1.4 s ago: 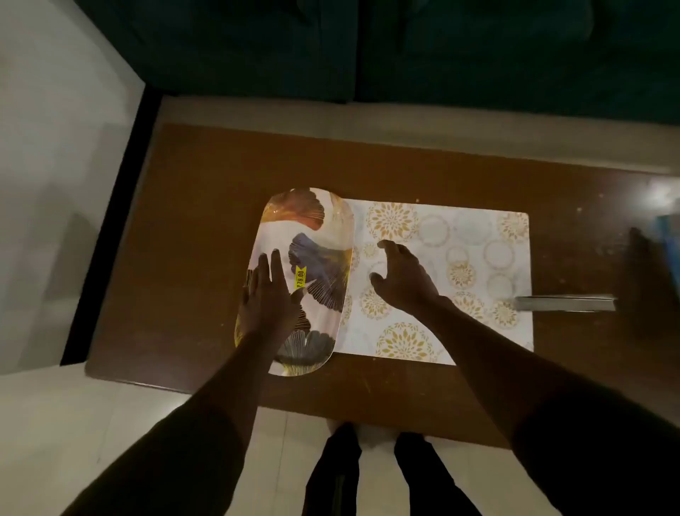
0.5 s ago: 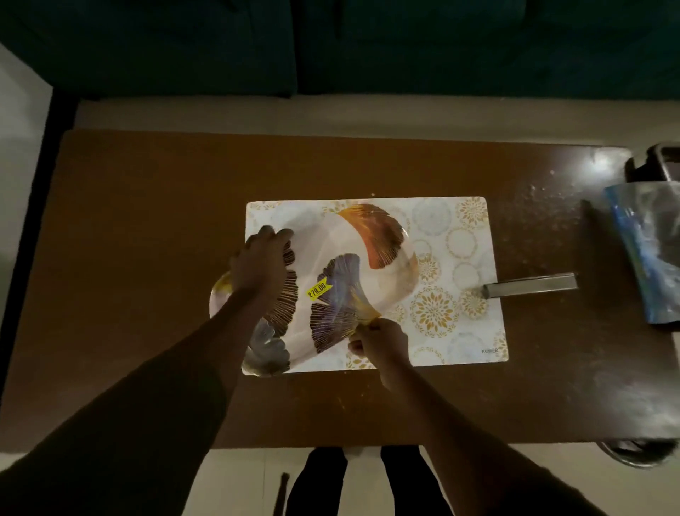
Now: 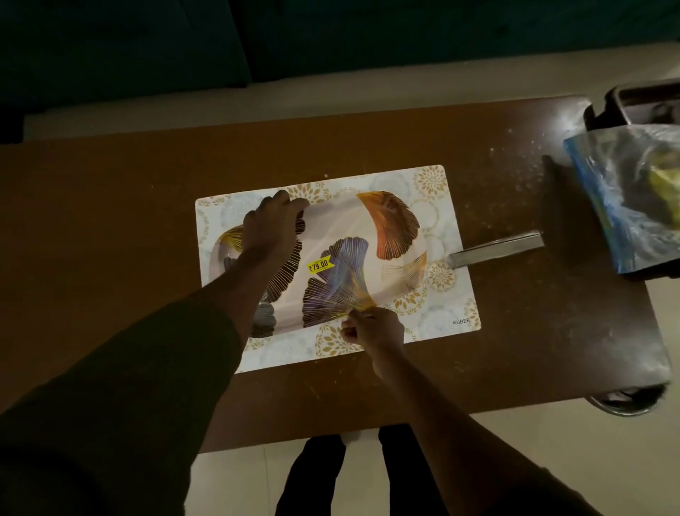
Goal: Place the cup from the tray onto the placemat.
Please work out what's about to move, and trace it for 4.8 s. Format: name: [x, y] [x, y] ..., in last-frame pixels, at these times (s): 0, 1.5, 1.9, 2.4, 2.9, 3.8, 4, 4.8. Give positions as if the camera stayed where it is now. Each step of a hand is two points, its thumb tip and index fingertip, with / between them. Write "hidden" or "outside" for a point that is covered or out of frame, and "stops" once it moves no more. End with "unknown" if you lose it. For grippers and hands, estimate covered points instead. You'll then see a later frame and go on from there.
metal napkin holder: [495, 250] [487, 238] stops
white cup: hidden outside outside outside outside outside outside [390, 173]
white cup: hidden hidden outside outside outside outside outside [436, 135]
left hand: [282, 219]/[300, 196] [455, 224]/[458, 202] [465, 189]/[456, 175] [557, 157]/[552, 137] outside outside outside [422, 176]/[378, 150]
right hand: [350, 309]/[345, 323] [483, 246]/[500, 225] [508, 207]/[519, 213] [669, 156]/[664, 157] outside outside outside [452, 166]/[437, 108]

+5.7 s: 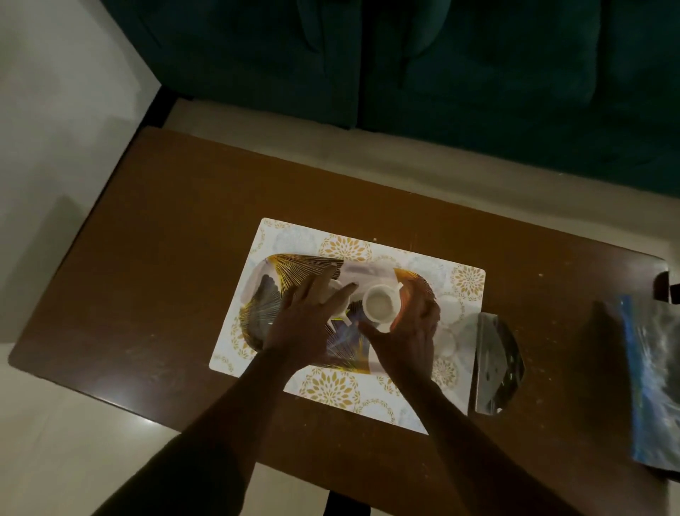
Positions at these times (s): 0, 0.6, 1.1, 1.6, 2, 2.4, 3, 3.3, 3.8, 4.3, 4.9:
white cup: [334, 302] [327, 285] [334, 277] stops
white cup: [380, 304] [371, 296] [367, 288] stops
white cup: outside outside outside outside outside outside outside outside outside [612, 299] [331, 335]
white cup: outside outside outside outside outside outside outside outside outside [662, 283] [400, 333]
left hand: [333, 333]/[352, 283] [342, 299]/[322, 263] [341, 288]/[326, 257] [325, 300]/[319, 254] [452, 250]/[454, 203] [672, 331]/outside outside outside outside outside/[661, 275] [358, 342]/[329, 318]
right hand: [356, 319]/[406, 280] [364, 306]/[383, 276] [364, 296]/[377, 269] [343, 304]/[387, 249] [542, 242]/[567, 221] outside outside outside outside [654, 303]/outside [384, 344]/[418, 298]

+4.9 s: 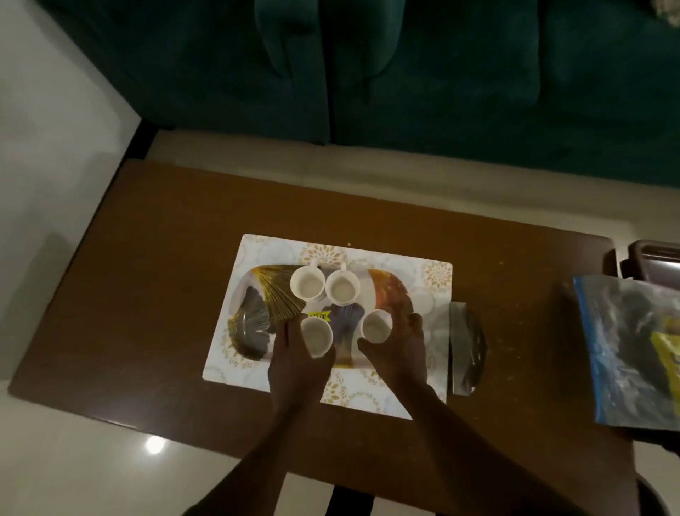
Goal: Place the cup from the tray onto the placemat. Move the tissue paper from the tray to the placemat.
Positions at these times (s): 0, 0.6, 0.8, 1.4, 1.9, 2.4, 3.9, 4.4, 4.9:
white cup: [314, 336] [304, 334] [304, 331] [301, 319] [301, 318] hidden hidden hidden hidden
white cup: [376, 327] [344, 334] [343, 336] [340, 322] [339, 322] stops
left hand: [337, 338]/[309, 319] [317, 349]/[285, 318] [309, 345]/[289, 320] [304, 331]/[289, 314] [308, 336]/[281, 313] [334, 300]/[315, 278] outside outside outside
right hand: [361, 338]/[388, 293] [351, 353]/[363, 320] [358, 339]/[357, 325] [331, 345]/[345, 343] [323, 346]/[356, 337] [396, 301]/[404, 286] outside outside outside

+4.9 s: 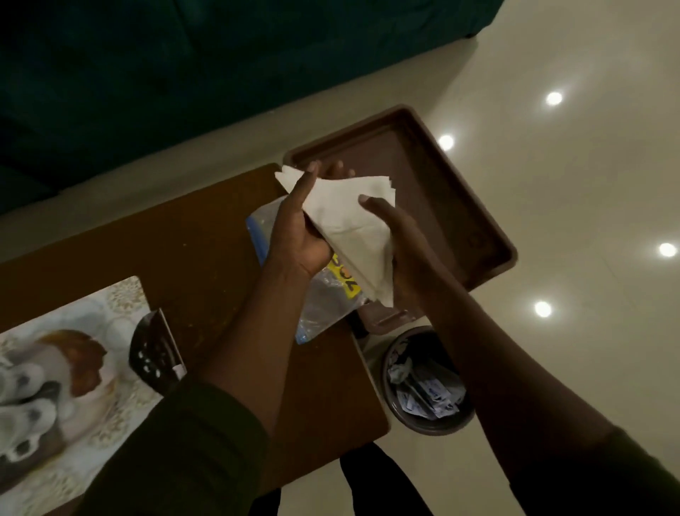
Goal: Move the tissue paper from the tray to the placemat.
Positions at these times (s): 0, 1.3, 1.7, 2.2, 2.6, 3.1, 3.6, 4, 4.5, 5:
folded white tissues: [352, 221] outside outside outside outside outside outside outside [28, 471] [28, 471]
left hand: [323, 171]/[334, 165] [69, 276]/[72, 270] [79, 278]/[75, 261] [78, 273]/[61, 266] [111, 307]/[108, 279] [115, 328]/[118, 287] [108, 335]/[138, 313] [115, 334]/[138, 293] [124, 302]/[121, 264] [224, 267]/[208, 228]
right hand: [362, 200]/[353, 198] [69, 333]/[105, 302] [79, 372]/[116, 337] [96, 329]/[114, 314] [108, 360]/[129, 325] [121, 372]/[129, 349] [126, 374]/[134, 359] [135, 375]/[131, 369] [154, 312]/[173, 303] [279, 259]/[287, 242]

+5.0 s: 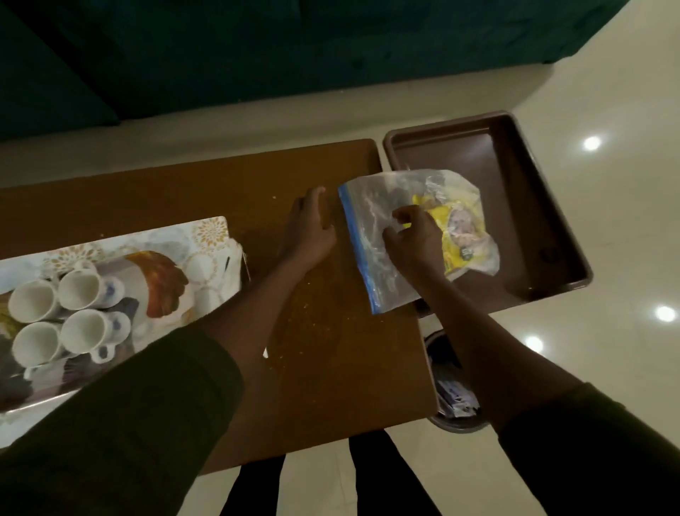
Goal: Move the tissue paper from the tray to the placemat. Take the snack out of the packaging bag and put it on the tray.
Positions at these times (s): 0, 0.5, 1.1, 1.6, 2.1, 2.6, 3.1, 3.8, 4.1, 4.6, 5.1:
clear zip bag with blue seal: [414, 234] [414, 234] [424, 200] [321, 224] [320, 235] [331, 229] [333, 226] [335, 216] [312, 194] [336, 238] [352, 250]
yellow Zoff snack packet: [457, 234] [435, 237] [431, 212] [335, 240] [338, 263] [345, 257] [344, 261] [328, 244] [325, 220] [324, 239] [317, 268]
left hand: [329, 225]/[322, 184] [375, 234]/[339, 230] [397, 178]/[399, 179] [320, 200]/[315, 199] [323, 205]/[331, 209] [321, 196]/[311, 185] [328, 198]/[337, 194] [300, 199]/[291, 184] [283, 141]/[280, 122] [326, 193]/[329, 175] [355, 213]/[361, 202]
right hand: [389, 228]/[396, 214] [458, 233]/[487, 223] [477, 220]/[479, 225] [368, 209]/[364, 224] [335, 208]/[333, 196] [347, 202]/[346, 185] [345, 195]/[349, 192] [371, 192]/[372, 172] [339, 149]/[326, 118] [314, 246]/[329, 247] [333, 241]/[343, 246]

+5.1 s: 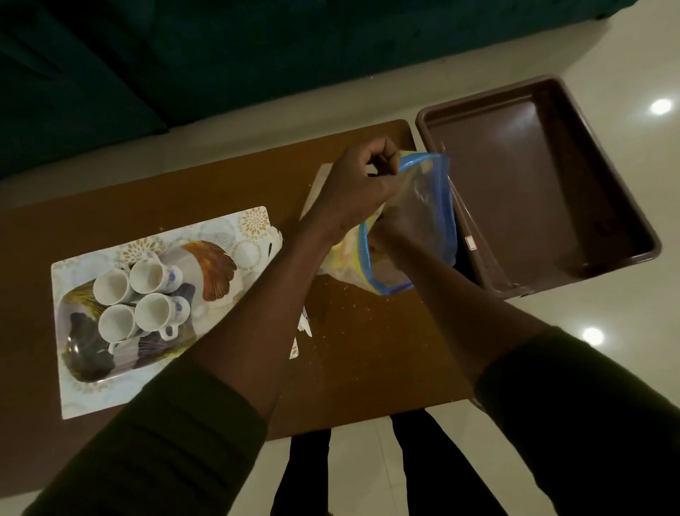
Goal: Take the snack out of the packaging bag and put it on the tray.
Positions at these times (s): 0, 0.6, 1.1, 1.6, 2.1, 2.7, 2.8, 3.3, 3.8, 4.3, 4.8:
clear zip bag with blue seal: [388, 223] [395, 214] [413, 213] [430, 210] [424, 208] [416, 214] [415, 219] [409, 222] [441, 195] stops
yellow Zoff snack packet: [354, 247] [511, 168] [513, 242] [501, 222] [523, 230] stops
yellow Zoff snack packet: hidden [327, 205] [347, 207] [363, 202] [390, 222] [375, 211] [378, 217] [466, 202] [605, 208] [548, 196] [545, 193]
left hand: [390, 188]/[395, 175] [396, 184]/[410, 160] [431, 177]/[446, 161] [438, 176]/[454, 157] [409, 173]/[429, 146] [392, 173]/[409, 146] [391, 180]/[407, 153] [409, 175]/[420, 160] [432, 160]/[446, 139] [433, 159]/[448, 139] [433, 165]/[451, 146]
right hand: [369, 221]/[378, 225] [517, 152]/[540, 148] [504, 204]/[507, 215] [488, 259]/[499, 230] [514, 181]/[504, 175] [369, 217]/[370, 218] [370, 208]/[372, 217] [475, 192]/[465, 190] [616, 184]/[604, 181] [578, 200]/[567, 185] [545, 223]/[560, 205]

